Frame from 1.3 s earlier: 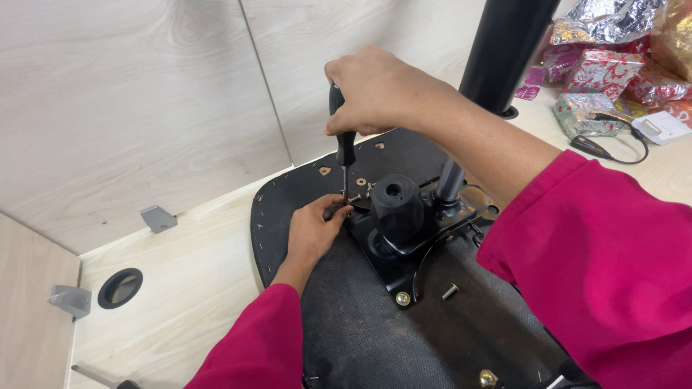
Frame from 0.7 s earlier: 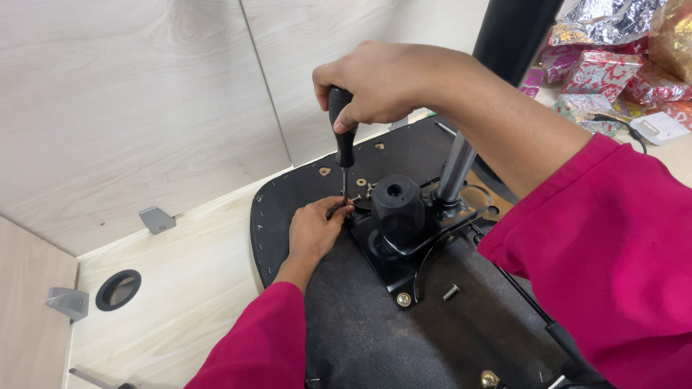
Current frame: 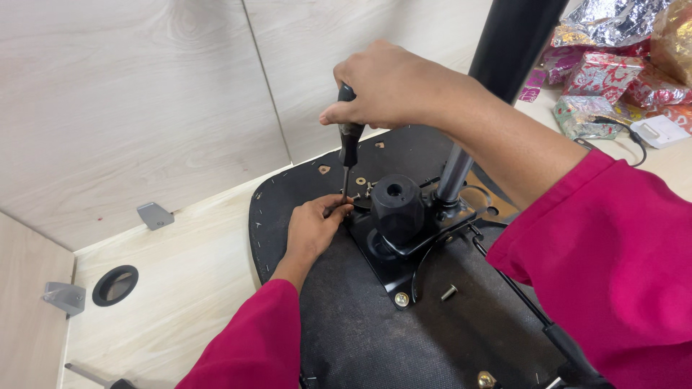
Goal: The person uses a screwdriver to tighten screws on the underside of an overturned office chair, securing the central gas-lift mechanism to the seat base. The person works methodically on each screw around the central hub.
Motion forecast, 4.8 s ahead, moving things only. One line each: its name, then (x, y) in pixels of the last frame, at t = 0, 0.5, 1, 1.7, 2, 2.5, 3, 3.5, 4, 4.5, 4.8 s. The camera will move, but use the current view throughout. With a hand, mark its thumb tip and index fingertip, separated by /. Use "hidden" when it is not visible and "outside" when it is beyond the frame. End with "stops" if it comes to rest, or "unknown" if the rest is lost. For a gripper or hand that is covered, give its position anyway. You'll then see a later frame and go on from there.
right hand: (323, 118)/(362, 108) (343, 124)/(340, 89) (346, 133)/(342, 98) (345, 137)/(337, 101) (347, 132)/(354, 100) (345, 122)/(376, 100) (354, 122)/(355, 91) (347, 119)/(363, 94) (347, 115)/(345, 80) (344, 107)/(391, 101) (340, 116)/(370, 74)

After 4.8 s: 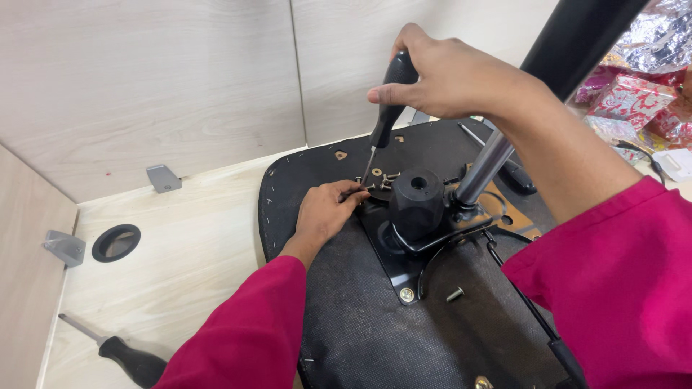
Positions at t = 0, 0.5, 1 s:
right hand: (373, 99)/(410, 61) (375, 101)/(414, 74) (380, 115)/(382, 76)

